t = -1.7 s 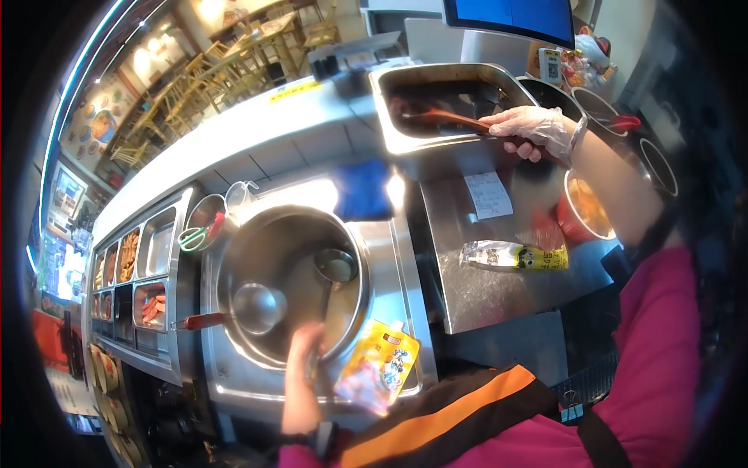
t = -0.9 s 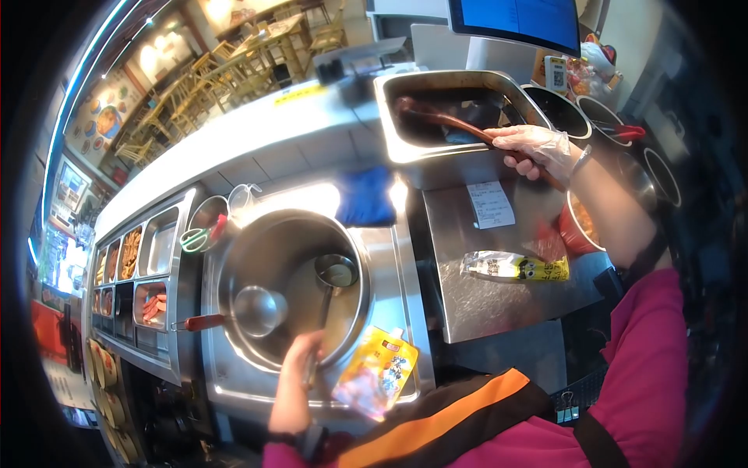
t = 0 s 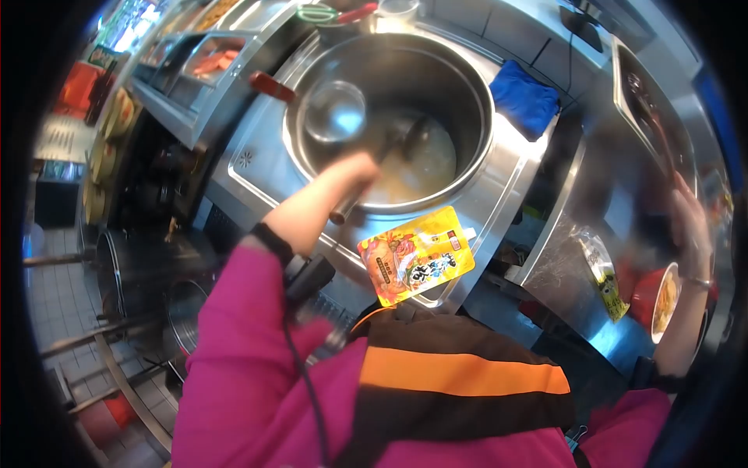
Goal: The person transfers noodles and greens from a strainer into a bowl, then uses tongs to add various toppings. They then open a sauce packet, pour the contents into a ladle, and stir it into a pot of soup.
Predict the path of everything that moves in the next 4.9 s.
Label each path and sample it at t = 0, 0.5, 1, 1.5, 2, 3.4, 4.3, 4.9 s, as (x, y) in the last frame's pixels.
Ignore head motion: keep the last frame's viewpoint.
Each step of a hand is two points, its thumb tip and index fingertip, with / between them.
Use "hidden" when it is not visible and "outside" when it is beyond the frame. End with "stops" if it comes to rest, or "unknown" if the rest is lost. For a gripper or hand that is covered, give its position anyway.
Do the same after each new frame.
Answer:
wooden spoon: (662, 135) (659, 138) (661, 134) (673, 136) (681, 142) (450, 141) (436, 175) (443, 151)
long-handled steel ladle: (414, 138) (426, 147) (437, 132) (437, 95) (493, 58) (383, 147) (374, 141) (375, 147)
left hand: (381, 179)/(371, 185) (386, 184)/(377, 188) (361, 169)/(366, 176) (305, 231)/(329, 217) (297, 241)/(333, 218) (298, 312)/(317, 289) (307, 312)/(317, 291) (307, 317)/(317, 295)
right hand: (678, 192)/(676, 175) (676, 185)/(675, 171) (678, 188)/(676, 172) (680, 200)/(677, 175) (683, 195)/(681, 170) (508, 193)/(497, 173) (466, 193)/(460, 195) (482, 176)/(488, 164)

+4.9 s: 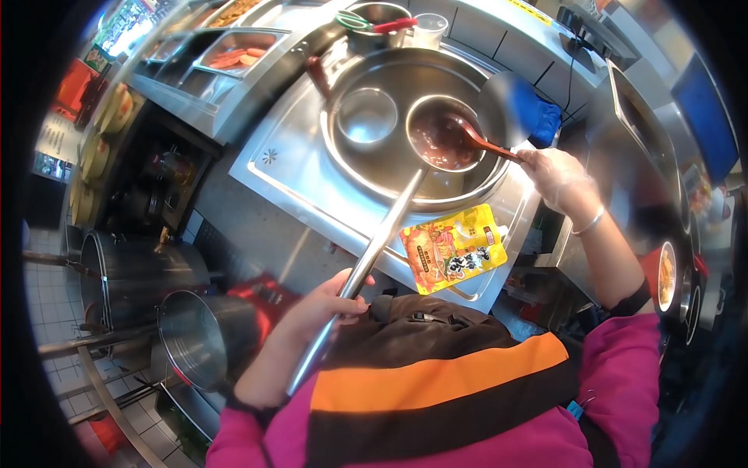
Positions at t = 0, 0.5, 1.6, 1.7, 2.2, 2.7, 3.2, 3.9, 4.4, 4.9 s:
wooden spoon: (491, 147) (476, 162) (481, 167) (482, 157) (499, 161) (484, 151) (490, 168) (490, 146) (493, 152) (502, 146)
right hand: (527, 167)/(526, 160) (507, 184)/(502, 186) (510, 190)/(505, 194) (514, 187)/(509, 185) (539, 177)/(534, 170) (516, 179)/(516, 173) (527, 187)/(522, 187) (532, 172)/(531, 168) (533, 183)/(531, 176) (544, 184)/(544, 177)

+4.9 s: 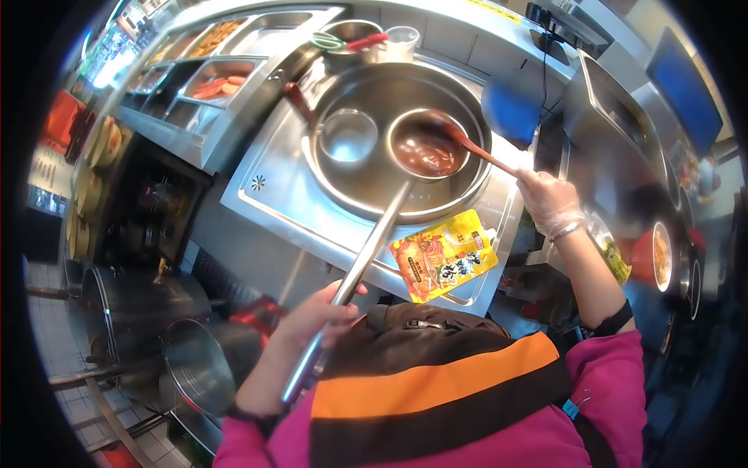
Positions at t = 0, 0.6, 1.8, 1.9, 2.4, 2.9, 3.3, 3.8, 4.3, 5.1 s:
wooden spoon: (479, 151) (487, 156) (470, 150) (470, 149) (469, 152) (469, 155) (472, 151) (471, 151) (472, 151) (514, 121)
long-handled steel ladle: (428, 146) (429, 144) (440, 150) (441, 151) (438, 149) (436, 150) (436, 149) (436, 151) (437, 149) (448, 137)
left hand: (358, 315)/(365, 295) (361, 316)/(370, 295) (392, 326)/(394, 305) stops
right hand: (524, 183)/(524, 177) (527, 185)/(527, 177) (519, 164)/(514, 160) (519, 165)/(515, 161) (517, 168)/(516, 165) (520, 166)/(516, 166) (520, 164)/(516, 162) (523, 165)/(518, 164) (521, 163)/(516, 161) (548, 157)/(542, 161)

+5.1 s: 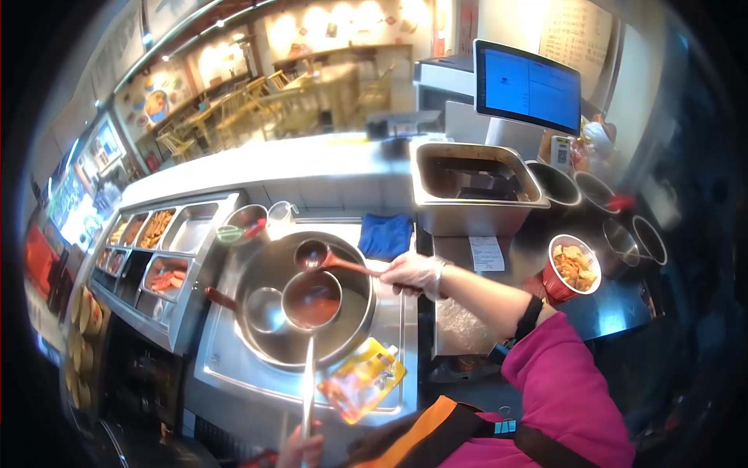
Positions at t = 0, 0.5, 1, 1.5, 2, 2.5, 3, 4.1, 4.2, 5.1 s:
wooden spoon: (351, 266) (470, 142) (467, 167) (468, 172) (464, 176) stops
long-handled steel ladle: (312, 301) (315, 299) (312, 298) (329, 296) (296, 290) (295, 285) (312, 281) (297, 267) (292, 262) (304, 276)
yellow spouted pouch: (362, 379) (362, 379) (362, 379) (362, 379) (362, 379) (362, 379) (372, 392) (285, 341) (280, 338) (315, 339)
left hand: (317, 442)/(320, 426) (325, 440)/(324, 427) (324, 437)/(327, 423) (323, 431)/(327, 415) (309, 410)/(313, 397) (327, 379)/(340, 386) (373, 380)/(369, 364) (272, 339)/(271, 332) (269, 335)/(268, 327) (306, 343)/(305, 330)
right hand: (385, 280)/(386, 283) (498, 168)/(489, 157) (502, 178)/(497, 171) (491, 182)/(485, 176) (336, 335)/(341, 346) (312, 333)/(318, 332) (336, 323)/(344, 323) (313, 302)/(318, 306) (310, 304)/(313, 309) (327, 339)/(324, 335)

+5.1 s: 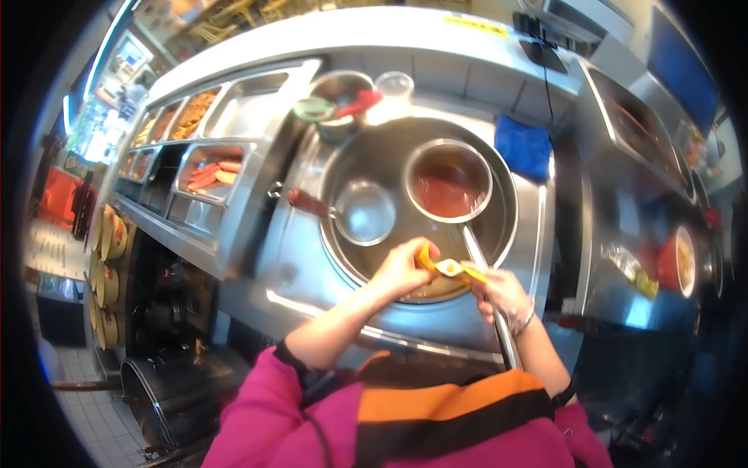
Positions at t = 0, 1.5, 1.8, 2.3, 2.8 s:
long-handled steel ladle: (449, 183) (472, 183) (469, 183) (449, 193) (457, 197)
yellow spouted pouch: (451, 271) (456, 282) (455, 283) (467, 279) (456, 278)
translucent plastic funnel: (394, 88) (391, 74) (436, 83) (432, 261) (425, 274)
left hand: (436, 274)/(435, 256) (390, 58)/(391, 57) (428, 70)/(438, 71) (424, 242)/(438, 236) (421, 247)/(435, 238)
right hand: (475, 277)/(464, 267) (489, 272)/(476, 270) (489, 272)/(477, 268) (471, 282)/(460, 278) (471, 281)/(460, 282)

